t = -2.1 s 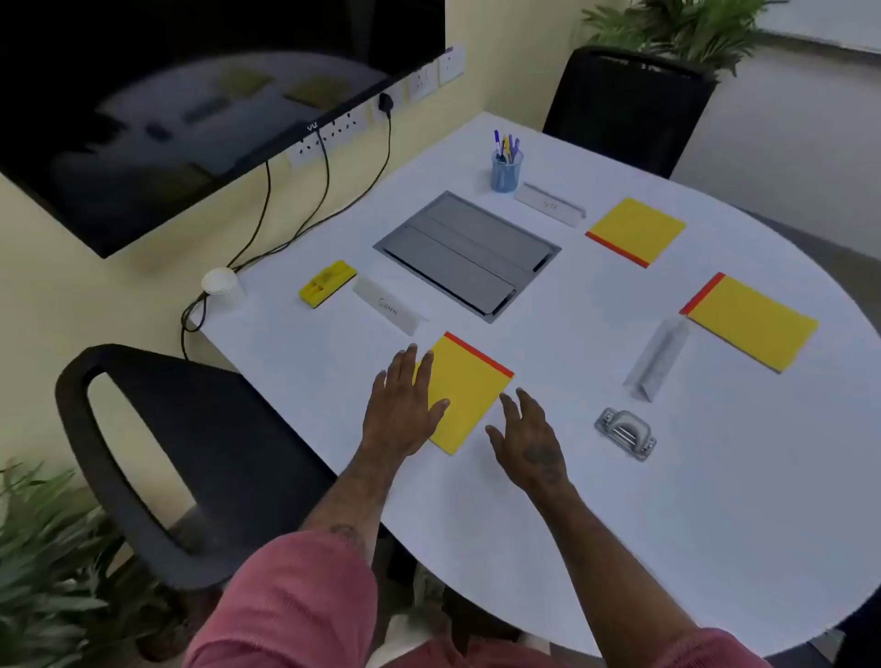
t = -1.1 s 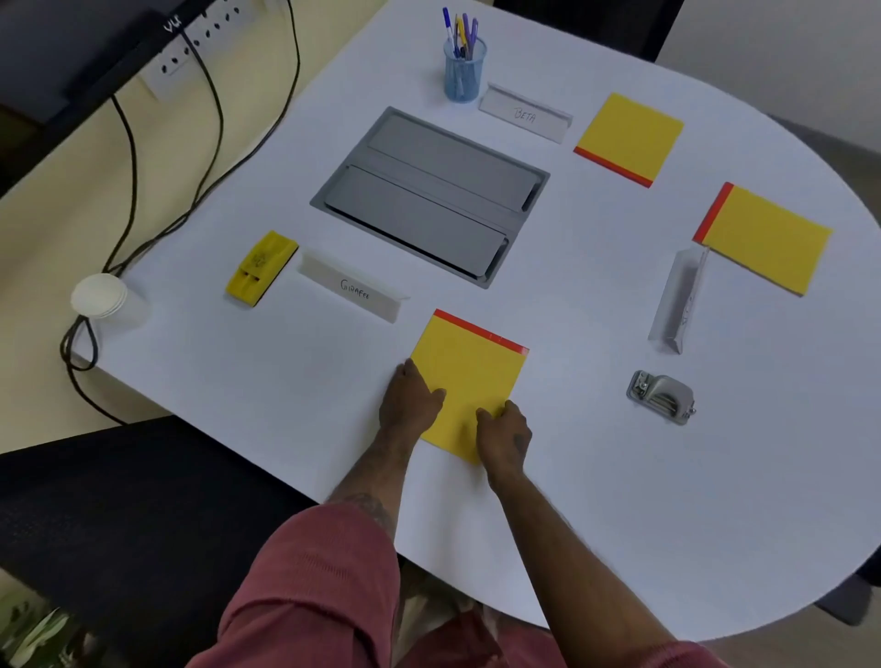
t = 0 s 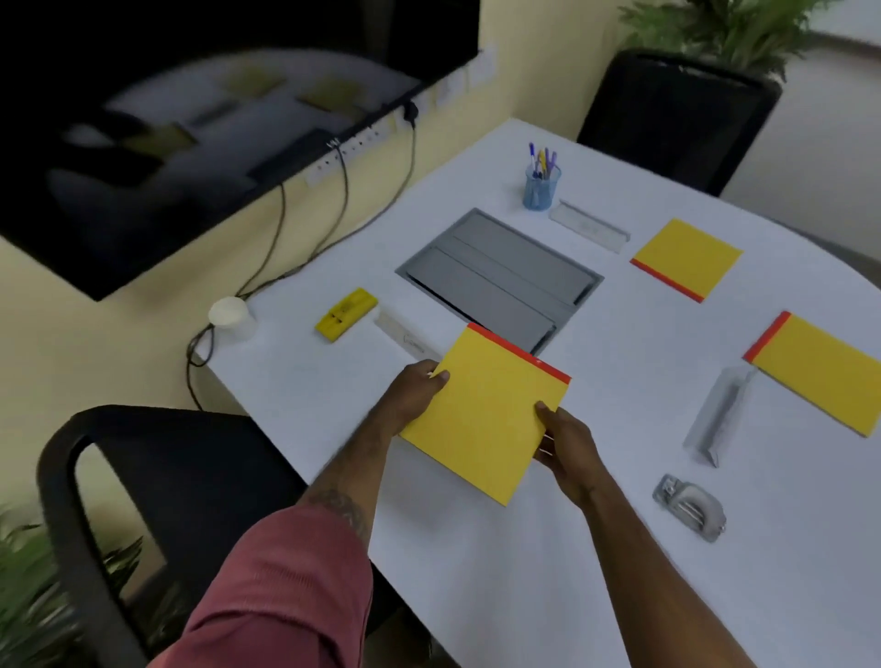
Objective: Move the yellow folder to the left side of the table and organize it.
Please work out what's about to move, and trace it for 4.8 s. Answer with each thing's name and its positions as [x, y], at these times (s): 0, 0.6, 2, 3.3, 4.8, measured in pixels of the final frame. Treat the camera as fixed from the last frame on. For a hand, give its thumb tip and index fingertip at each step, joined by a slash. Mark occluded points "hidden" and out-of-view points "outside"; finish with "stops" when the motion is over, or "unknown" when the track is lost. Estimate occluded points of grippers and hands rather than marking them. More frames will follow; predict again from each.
yellow folder with red spine: [485, 410] [416, 329] [345, 261] stops
yellow whiteboard eraser: [347, 314] [347, 314] [347, 314] [342, 314] [386, 223]
left hand: [447, 371]/[449, 372] [345, 306]/[346, 304] [307, 350]/[293, 340] [310, 337]/[295, 334] [336, 320]/[307, 313]
right hand: [538, 405]/[527, 403] [456, 319]/[448, 320] [368, 263]/[370, 267] [360, 298]/[343, 275] [390, 232]/[406, 224]

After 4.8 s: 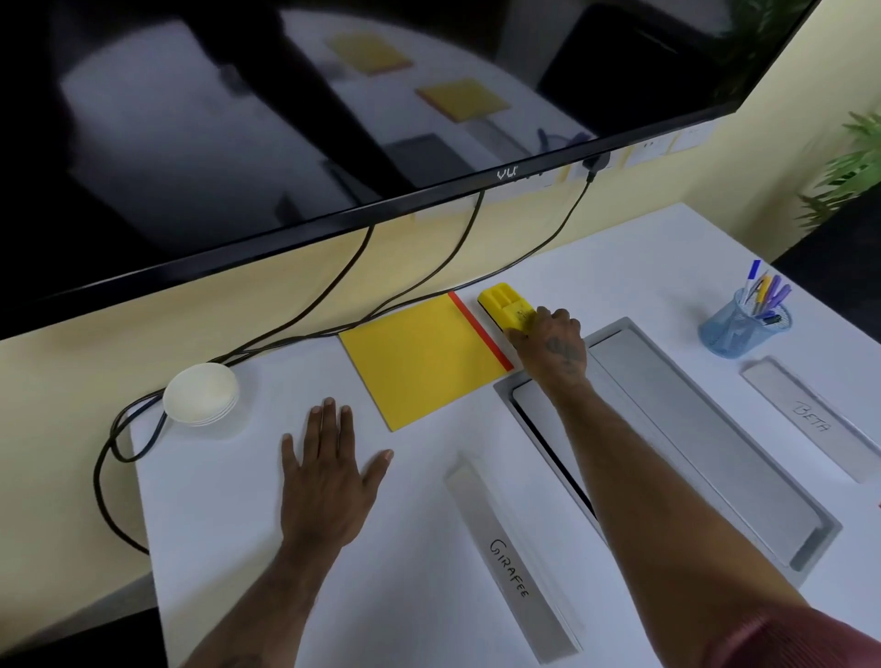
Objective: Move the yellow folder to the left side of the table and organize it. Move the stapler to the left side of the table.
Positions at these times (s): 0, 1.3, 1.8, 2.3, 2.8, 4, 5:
left hand: [384, 455]/[340, 417] [381, 455]/[339, 417] [394, 487]/[354, 416] outside/[586, 598] outside outside outside
right hand: [513, 328]/[538, 322] [503, 320]/[538, 313] [555, 418]/[587, 376] outside unknown

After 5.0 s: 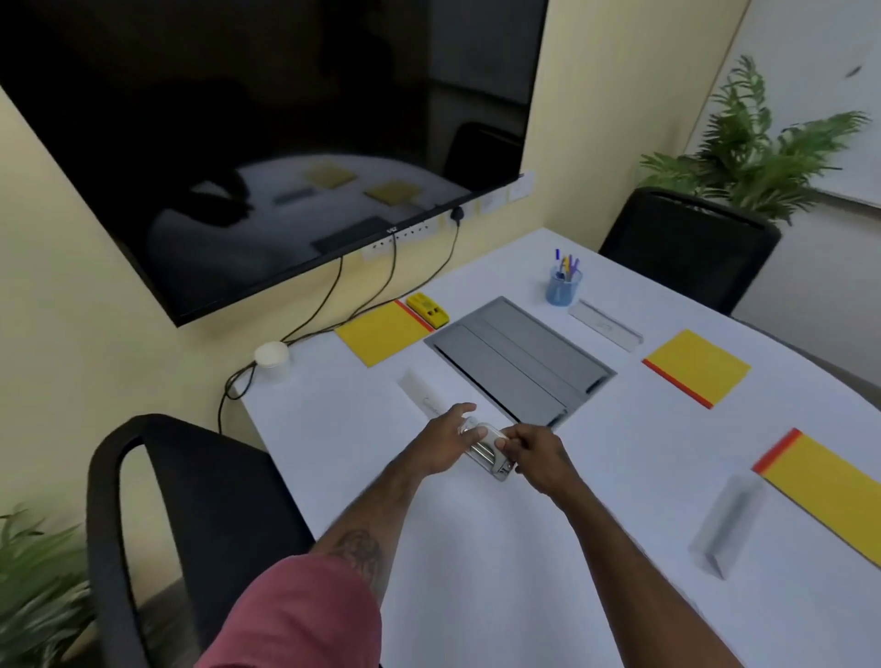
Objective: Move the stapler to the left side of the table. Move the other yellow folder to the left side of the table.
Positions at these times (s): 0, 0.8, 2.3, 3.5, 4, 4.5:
grey metal stapler / hole punch: [489, 449] [434, 329] [444, 301] stops
left hand: [485, 427]/[476, 407] [380, 390]/[367, 366] [380, 393]/[363, 373] [388, 385]/[369, 367] [513, 392]/[489, 377] [745, 444]/[709, 398]
right hand: [500, 442]/[500, 454] [444, 323]/[442, 328] [455, 295]/[454, 294] [456, 345]/[474, 327] [581, 399]/[604, 380] [796, 470]/[829, 452]

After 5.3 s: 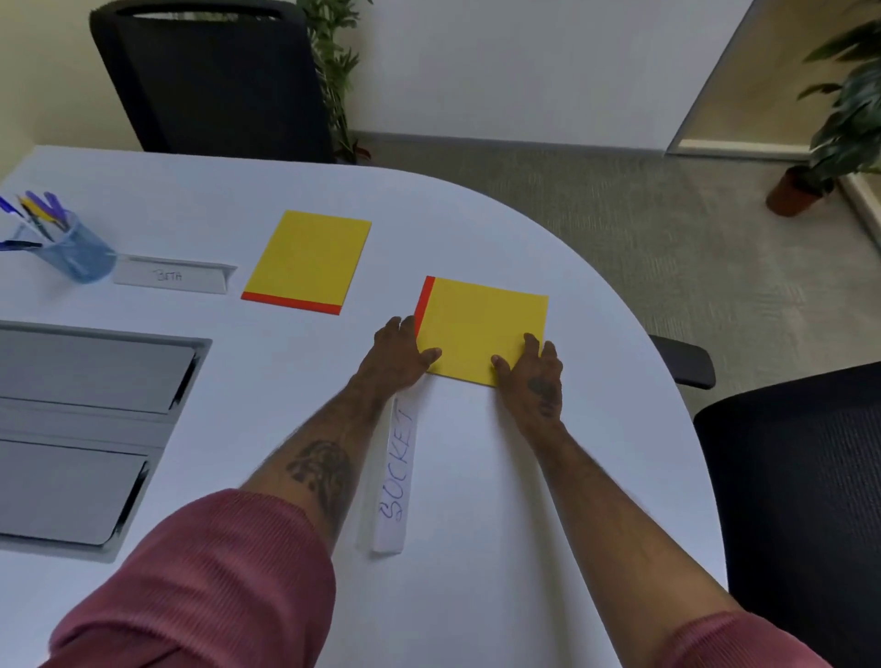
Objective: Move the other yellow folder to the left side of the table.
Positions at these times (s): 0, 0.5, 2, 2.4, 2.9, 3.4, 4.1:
yellow folder with red spine: [480, 331] [479, 329] outside outside outside outside outside
left hand: [439, 350]/[410, 321] [440, 335]/[407, 305] outside outside outside outside outside
right hand: [498, 356]/[530, 338] [511, 368]/[539, 333] outside outside outside outside outside

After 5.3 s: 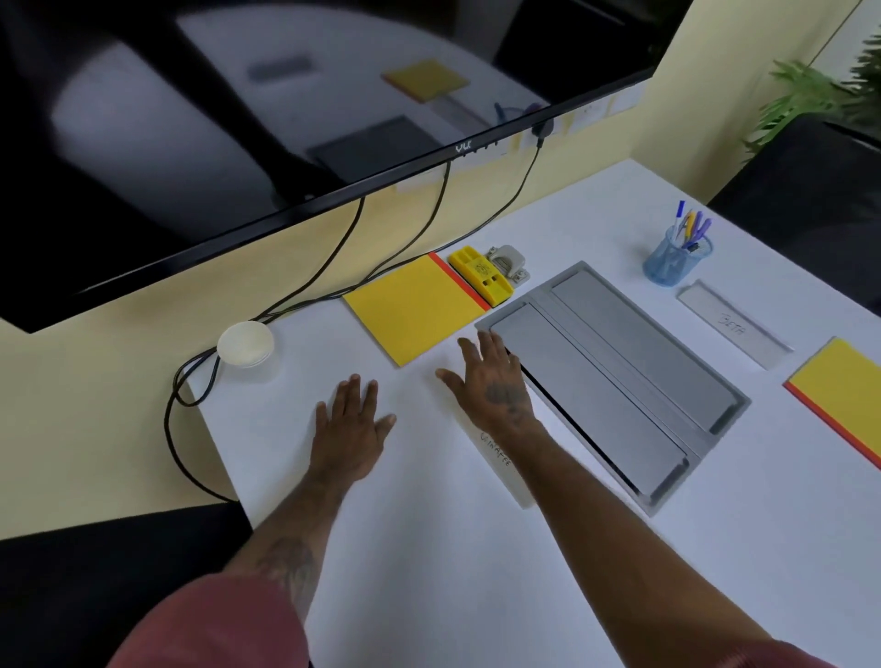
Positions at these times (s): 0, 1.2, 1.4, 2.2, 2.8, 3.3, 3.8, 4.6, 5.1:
left hand: [388, 414]/[367, 382] outside outside unknown
right hand: [442, 368]/[465, 340] outside outside unknown

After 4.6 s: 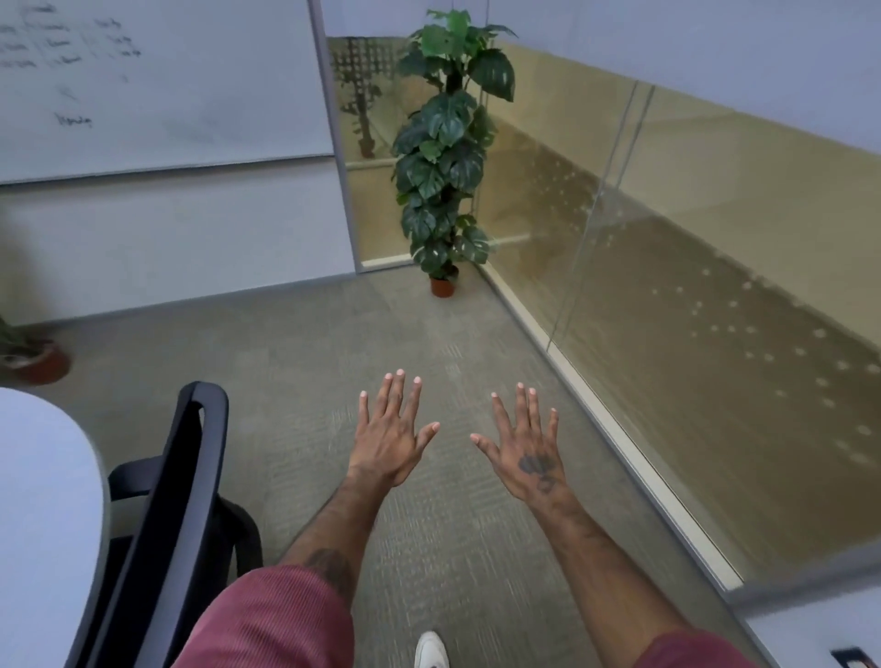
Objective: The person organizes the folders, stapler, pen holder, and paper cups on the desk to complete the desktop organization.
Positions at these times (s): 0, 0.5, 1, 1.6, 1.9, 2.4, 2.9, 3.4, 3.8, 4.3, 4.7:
left hand: [434, 421]/[412, 377] [371, 339]/[344, 310] [320, 280]/[286, 262] [200, 256]/[161, 244] [144, 249]/[103, 240] [69, 233]/[21, 231] outside outside outside outside outside
right hand: [476, 434]/[499, 394] [399, 336]/[410, 310] [346, 276]/[344, 258] [232, 254]/[227, 234] [170, 242]/[167, 233] [97, 233]/[84, 225] outside outside outside outside outside

